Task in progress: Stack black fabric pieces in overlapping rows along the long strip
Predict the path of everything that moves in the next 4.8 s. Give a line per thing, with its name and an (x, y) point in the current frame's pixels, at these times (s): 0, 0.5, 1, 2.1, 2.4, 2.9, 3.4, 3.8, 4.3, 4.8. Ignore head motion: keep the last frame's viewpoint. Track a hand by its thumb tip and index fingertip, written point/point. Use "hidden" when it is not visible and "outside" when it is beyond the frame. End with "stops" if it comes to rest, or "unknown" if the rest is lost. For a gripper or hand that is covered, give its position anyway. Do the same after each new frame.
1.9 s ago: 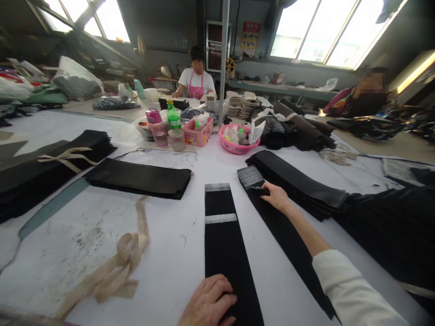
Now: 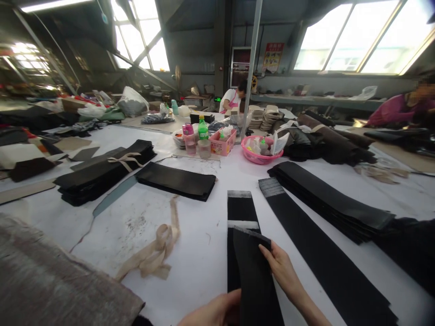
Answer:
black fabric piece with glued end: (257, 281) (253, 273) (249, 270) (247, 264) (247, 263) (248, 264) stops
left hand: outside/(260, 308) (248, 286)/(255, 276) unknown
right hand: (261, 245)/(255, 241) (256, 234)/(256, 239) (256, 229)/(262, 241) (257, 225)/(261, 236) stops

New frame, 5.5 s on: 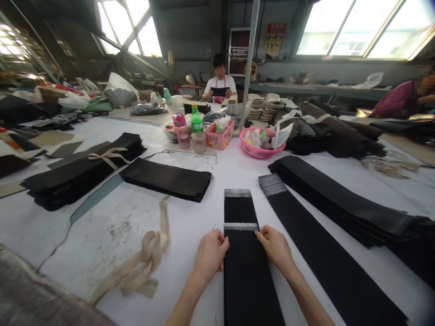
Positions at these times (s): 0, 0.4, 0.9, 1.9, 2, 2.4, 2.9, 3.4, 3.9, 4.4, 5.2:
left hand: (227, 237)/(225, 247) (224, 240)/(223, 237) (231, 242)/(237, 232) (230, 230)/(234, 224) (231, 230)/(234, 224) (231, 230)/(235, 226) (235, 229)/(235, 232) (233, 229)/(235, 229) (234, 234)/(239, 229) (234, 235)/(241, 226) (235, 236)/(244, 225)
right hand: (257, 231)/(262, 240) (258, 232)/(264, 239) (255, 229)/(253, 228) (243, 226)/(244, 224) (243, 226)/(243, 223) (244, 228)/(244, 227) (243, 228)/(242, 233) (245, 228)/(240, 230) (246, 230)/(238, 229) (247, 231)/(242, 231) (252, 230)/(247, 232)

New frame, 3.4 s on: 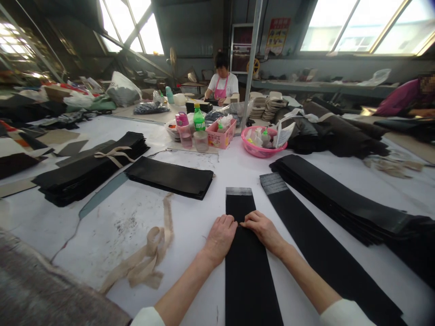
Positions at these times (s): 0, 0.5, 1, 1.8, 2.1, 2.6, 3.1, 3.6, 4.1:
black fabric strip with whitish edge: (239, 224) (240, 224) (242, 225) (246, 226) (244, 227) (241, 227) (243, 227) (248, 228) (252, 227)
left hand: (235, 226)/(236, 226) (235, 230)/(240, 226) (235, 232)/(242, 223) (237, 232)/(245, 223) (234, 232)/(240, 223) (227, 233)/(233, 225) (224, 234)/(230, 226) (232, 231)/(239, 228) (239, 235)/(245, 227)
right hand: (246, 225)/(241, 227) (247, 227)/(240, 226) (248, 228)/(243, 228) (253, 227)/(248, 229) (253, 228)/(250, 229) (255, 228)/(250, 230) (259, 229)/(255, 231) (263, 230)/(258, 234) (268, 232)/(259, 231)

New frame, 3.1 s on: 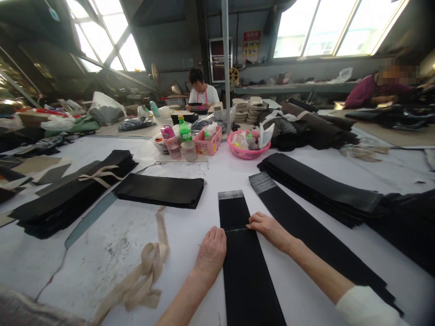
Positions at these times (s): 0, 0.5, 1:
black fabric strip with whitish edge: (237, 229) (241, 230) (245, 228)
left hand: (219, 238)/(224, 230) (225, 234)/(232, 230) (233, 237)/(239, 229)
right hand: (251, 228)/(248, 231) (255, 229)/(251, 233) (260, 229)/(252, 230)

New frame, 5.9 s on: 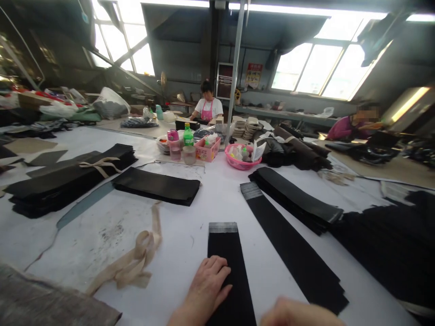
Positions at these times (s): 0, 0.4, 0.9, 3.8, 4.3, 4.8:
black fabric piece with glued end: (285, 244) (285, 244) (283, 240) (254, 297) (275, 278) (230, 286)
left hand: (227, 286)/(233, 274) (227, 283)/(233, 272) (225, 280)/(233, 268) outside/(247, 296) unknown
right hand: outside/(255, 317) (255, 203)/(252, 200) (255, 202)/(256, 200) (245, 260)/(249, 263) (256, 226)/(259, 225) (232, 239)/(233, 242)

